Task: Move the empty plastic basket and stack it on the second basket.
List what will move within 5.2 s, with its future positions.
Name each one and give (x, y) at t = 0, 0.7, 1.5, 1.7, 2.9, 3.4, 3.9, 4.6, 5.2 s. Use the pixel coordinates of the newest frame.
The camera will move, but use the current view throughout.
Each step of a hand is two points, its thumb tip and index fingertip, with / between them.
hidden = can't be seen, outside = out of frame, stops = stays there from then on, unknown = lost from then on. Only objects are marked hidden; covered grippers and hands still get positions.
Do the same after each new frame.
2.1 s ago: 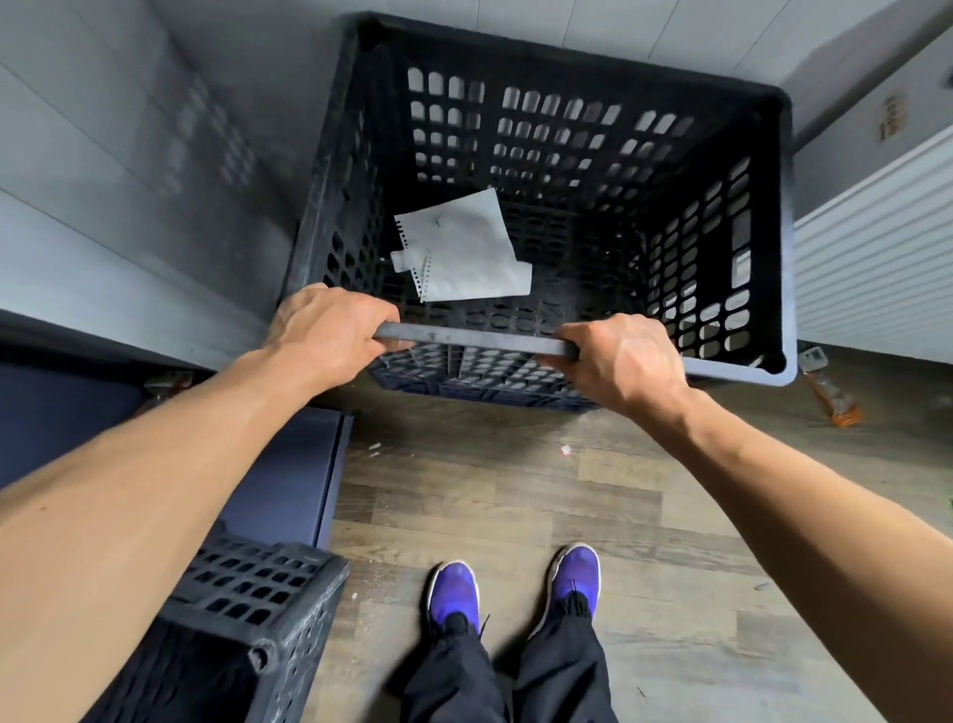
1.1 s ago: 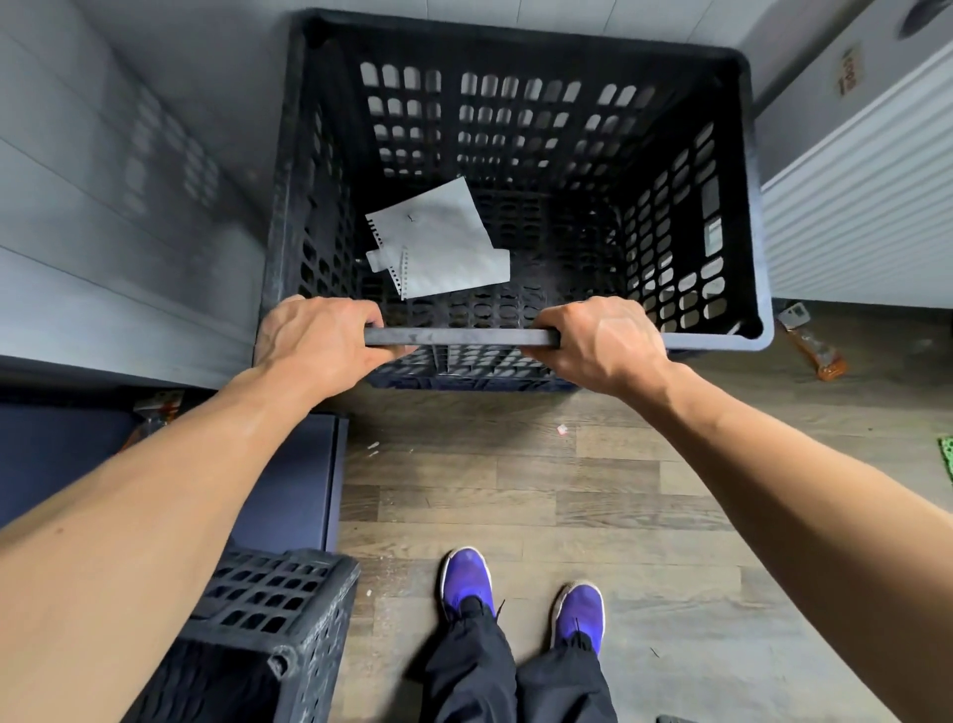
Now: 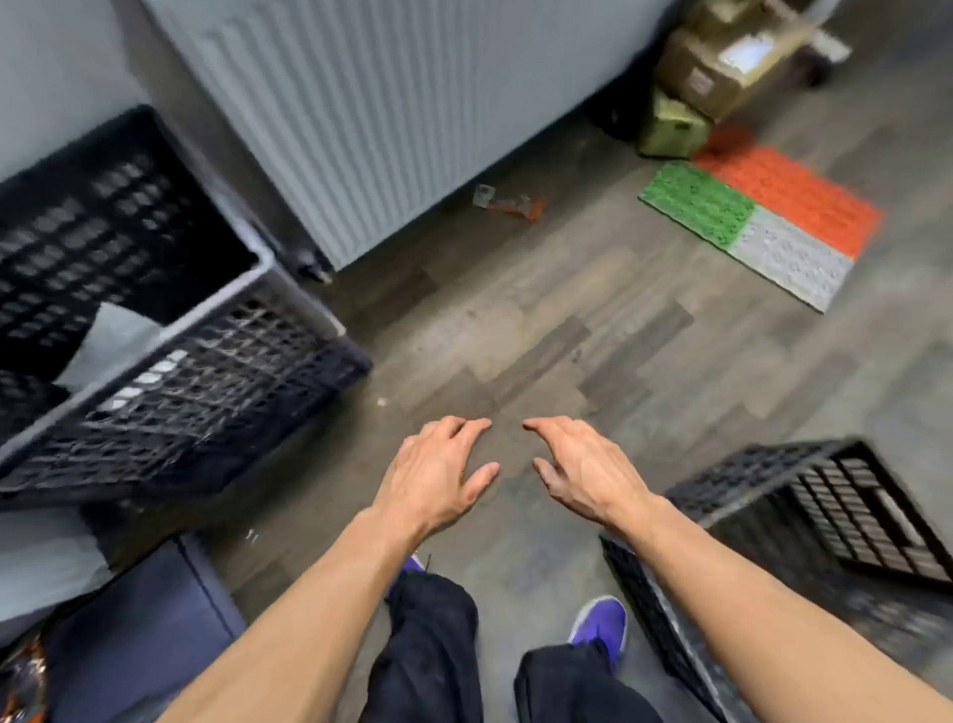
empty black plastic basket: (797, 574) (797, 574) (793, 578) (784, 573) (912, 633) (919, 602) (577, 466) (45, 255) outside
left hand: (499, 464)/(488, 422) (842, 621)/(830, 578) (763, 537)/(763, 489) (756, 533)/(762, 482) outside/(906, 496) (934, 436)/(833, 448) unknown
right hand: (537, 458)/(527, 417) (901, 665)/(890, 627) (858, 702)/(879, 700) (853, 689)/(885, 695) outside outside outside outside outside

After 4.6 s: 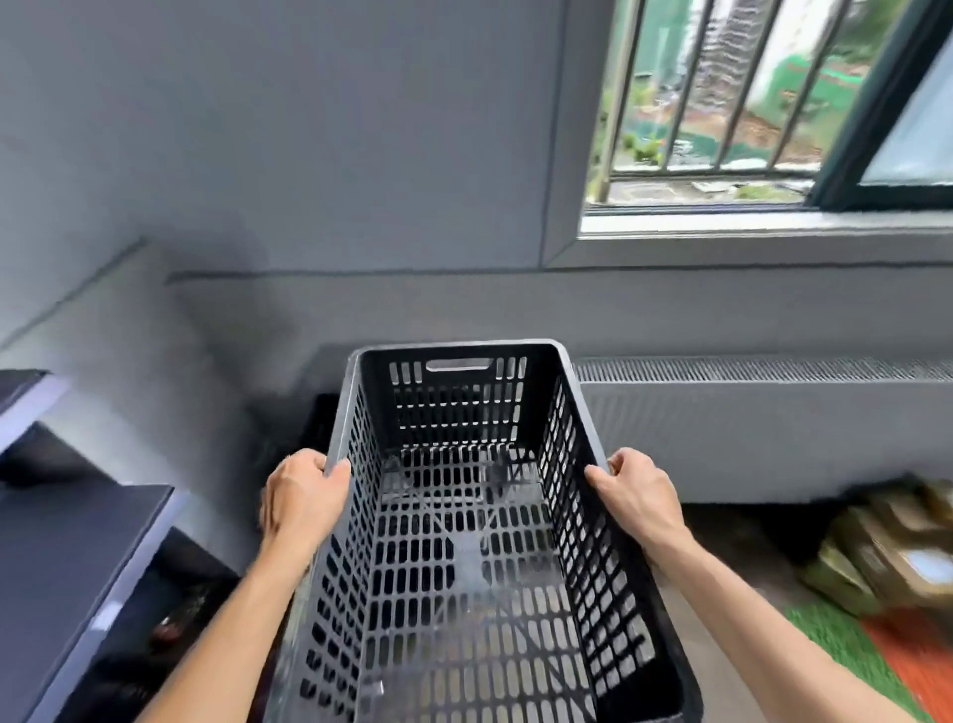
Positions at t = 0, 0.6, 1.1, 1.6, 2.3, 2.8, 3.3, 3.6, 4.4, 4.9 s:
empty black plastic basket: (469, 544) (404, 472) (385, 416) (401, 379) (396, 360) (395, 361) (396, 362) (393, 372) (369, 378) (374, 387)
left hand: (339, 463)/(318, 489) (273, 455)/(257, 476) (271, 434)/(260, 450) (304, 427)/(313, 443) (337, 416)/(349, 427) (344, 423)/(352, 431) (346, 411)/(308, 417) (345, 418)/(327, 418) (375, 437)/(368, 430) (380, 439)/(371, 436)
right hand: (593, 466)/(608, 482) (485, 389)/(496, 396) (444, 353)/(450, 358) (417, 324)/(419, 324) (399, 320)/(404, 320) (397, 322)/(402, 323) (402, 332)/(397, 333) (399, 357)/(388, 352) (397, 430)/(420, 443) (436, 443)/(436, 440)

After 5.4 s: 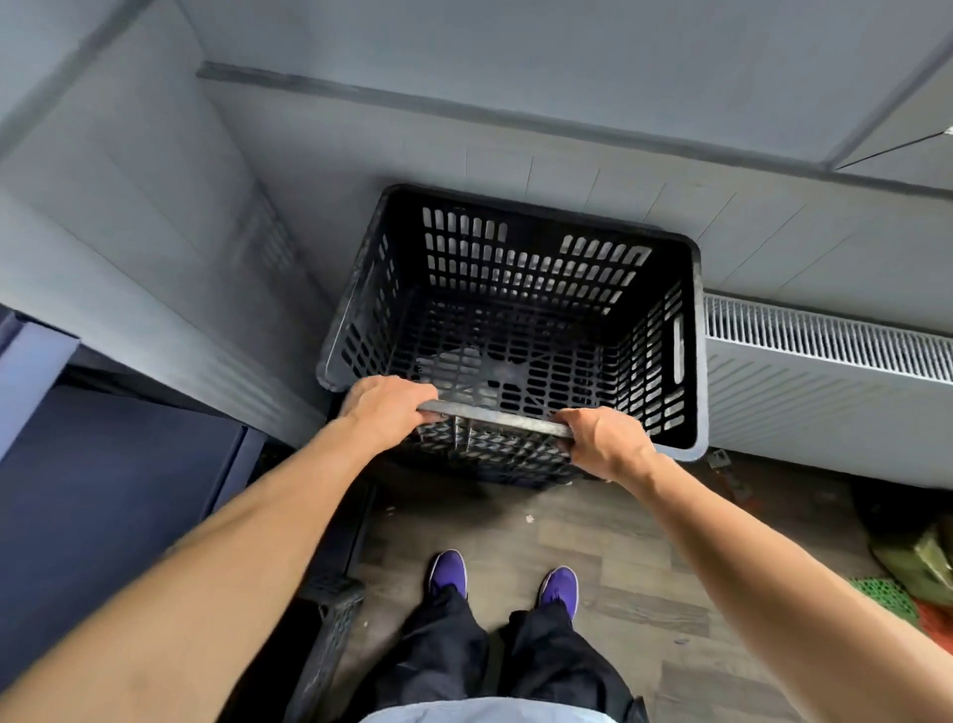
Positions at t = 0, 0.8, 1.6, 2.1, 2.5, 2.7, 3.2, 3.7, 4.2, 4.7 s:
empty black plastic basket: (518, 340) (517, 333) (514, 322) (516, 326) (514, 327) (511, 330) (508, 324) (505, 331) (505, 326) (513, 320)
left hand: (441, 406)/(430, 405) (437, 412)/(430, 398) (412, 390)/(411, 380) (415, 399)/(428, 381) (416, 392)/(426, 376) (410, 398)/(416, 387) (407, 389)/(415, 368) (404, 402)/(405, 386) (407, 399)/(410, 386) (414, 395)/(409, 382)
right hand: (561, 437)/(549, 420) (565, 428)/(564, 414) (592, 422)/(569, 400) (573, 425)/(574, 411) (606, 431)/(605, 416) (601, 433)/(597, 416) (590, 426)/(591, 411) (590, 432)/(586, 415) (597, 433)/(593, 414) (606, 429)/(607, 412)

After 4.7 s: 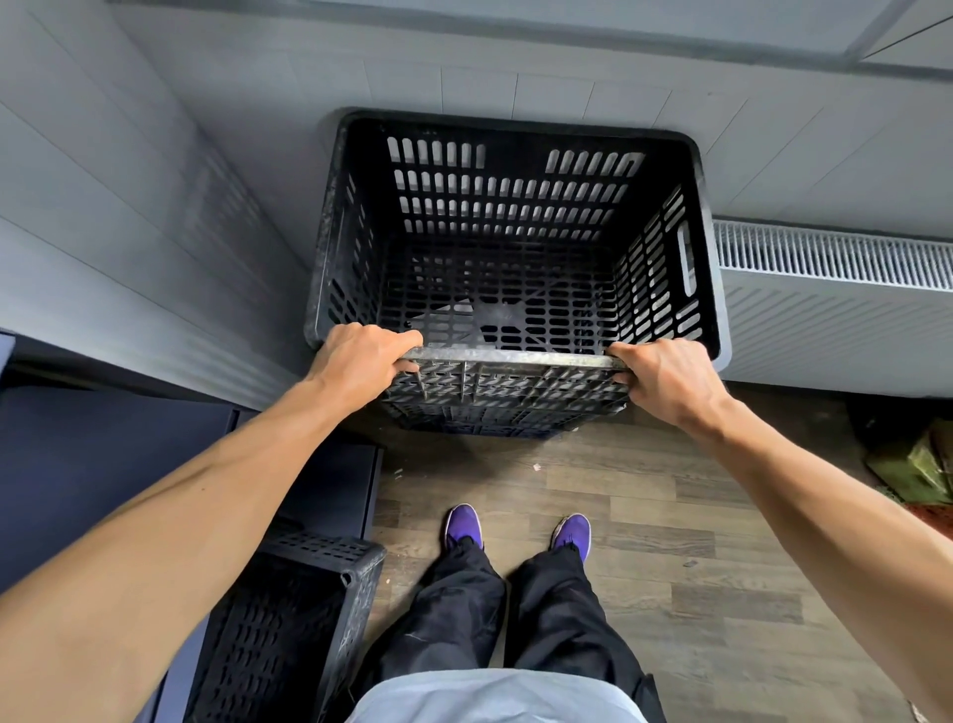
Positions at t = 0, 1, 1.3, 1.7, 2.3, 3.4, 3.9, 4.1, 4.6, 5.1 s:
empty black plastic basket: (514, 265) (506, 268) (507, 270) (509, 275) (509, 282) (502, 278) (499, 281) (501, 278) (508, 280) (510, 283)
left hand: (414, 357)/(407, 344) (406, 359)/(395, 345) (409, 359)/(403, 341) (417, 363)/(411, 353) (416, 368)/(415, 345) (415, 371)/(406, 353) (414, 374)/(407, 343) (413, 368)/(408, 339) (422, 374)/(415, 356) (420, 376)/(413, 356)
right hand: (621, 374)/(621, 356) (605, 377)/(608, 368) (596, 378)/(597, 363) (590, 379)/(607, 369) (593, 386)/(613, 374) (585, 386)/(597, 373) (593, 386)/(603, 367) (592, 382)/(604, 369) (601, 381)/(613, 369) (595, 385)/(611, 373)

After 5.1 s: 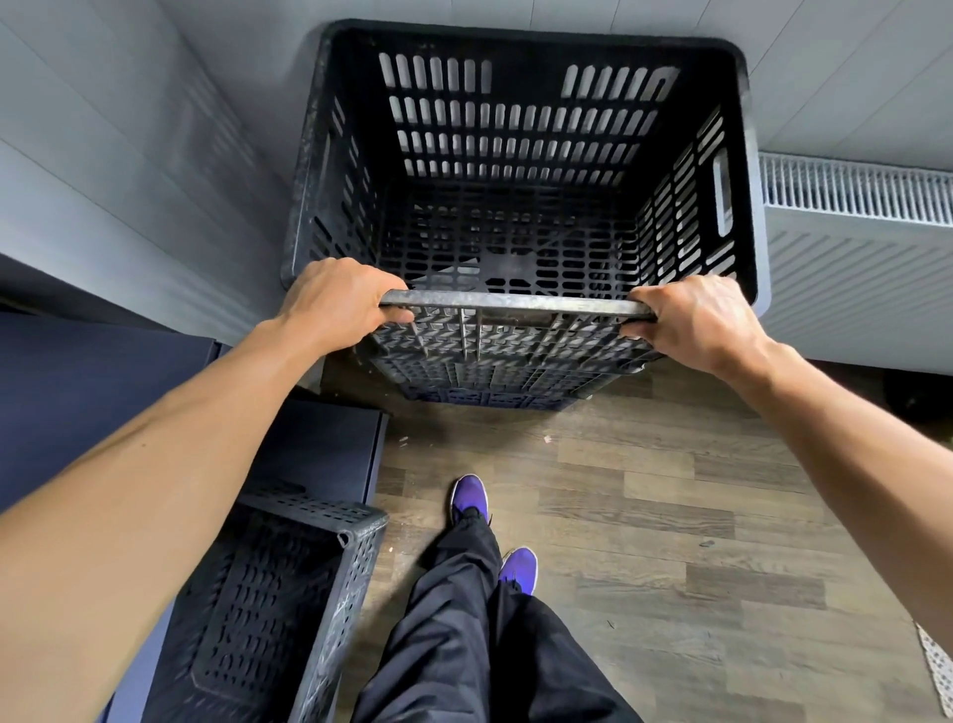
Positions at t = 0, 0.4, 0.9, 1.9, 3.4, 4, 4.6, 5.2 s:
empty black plastic basket: (524, 197) (522, 194) (518, 187) (511, 212) (516, 217) (516, 231) stops
left hand: (419, 306)/(412, 286) (415, 307)/(405, 293) (411, 299)/(392, 294) (409, 313)/(396, 299) (478, 248)/(464, 248) (321, 180)/(286, 113) (317, 172)/(292, 117) (316, 170)/(290, 113)
right hand: (620, 320)/(639, 307) (617, 319)/(634, 303) (612, 322)/(629, 308) (614, 328)/(625, 313) (613, 297)/(619, 294) (726, 215)/(749, 112) stops

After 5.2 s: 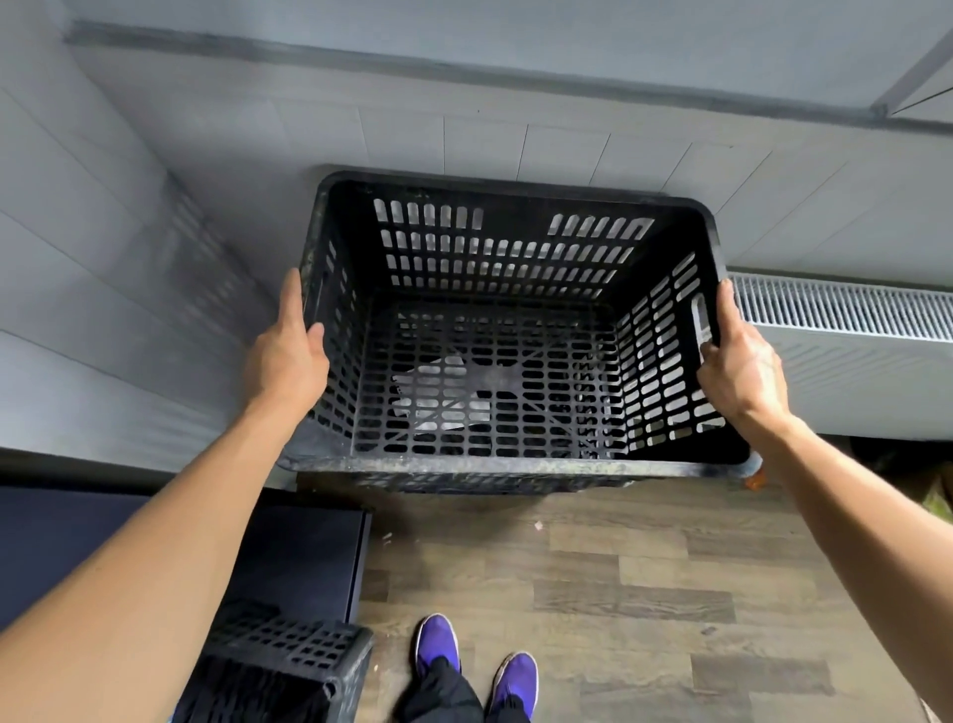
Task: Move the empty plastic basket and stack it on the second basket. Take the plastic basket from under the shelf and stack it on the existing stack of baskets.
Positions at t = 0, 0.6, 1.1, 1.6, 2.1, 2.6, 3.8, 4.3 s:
empty black plastic basket: (509, 343) (506, 346) (512, 337) (497, 325) stops
small dark grey plastic basket: (276, 671) (276, 671) (276, 671) (276, 671) (276, 671) (276, 671) outside outside
left hand: (314, 324)/(288, 271) (316, 316)/(285, 267) (339, 341)/(288, 287) (396, 518)/(332, 464) outside outside outside outside
right hand: (719, 361)/(733, 275) (714, 351)/(733, 275) (680, 353)/(730, 282) (664, 456)/(682, 419) (436, 693)/(405, 642) outside outside outside

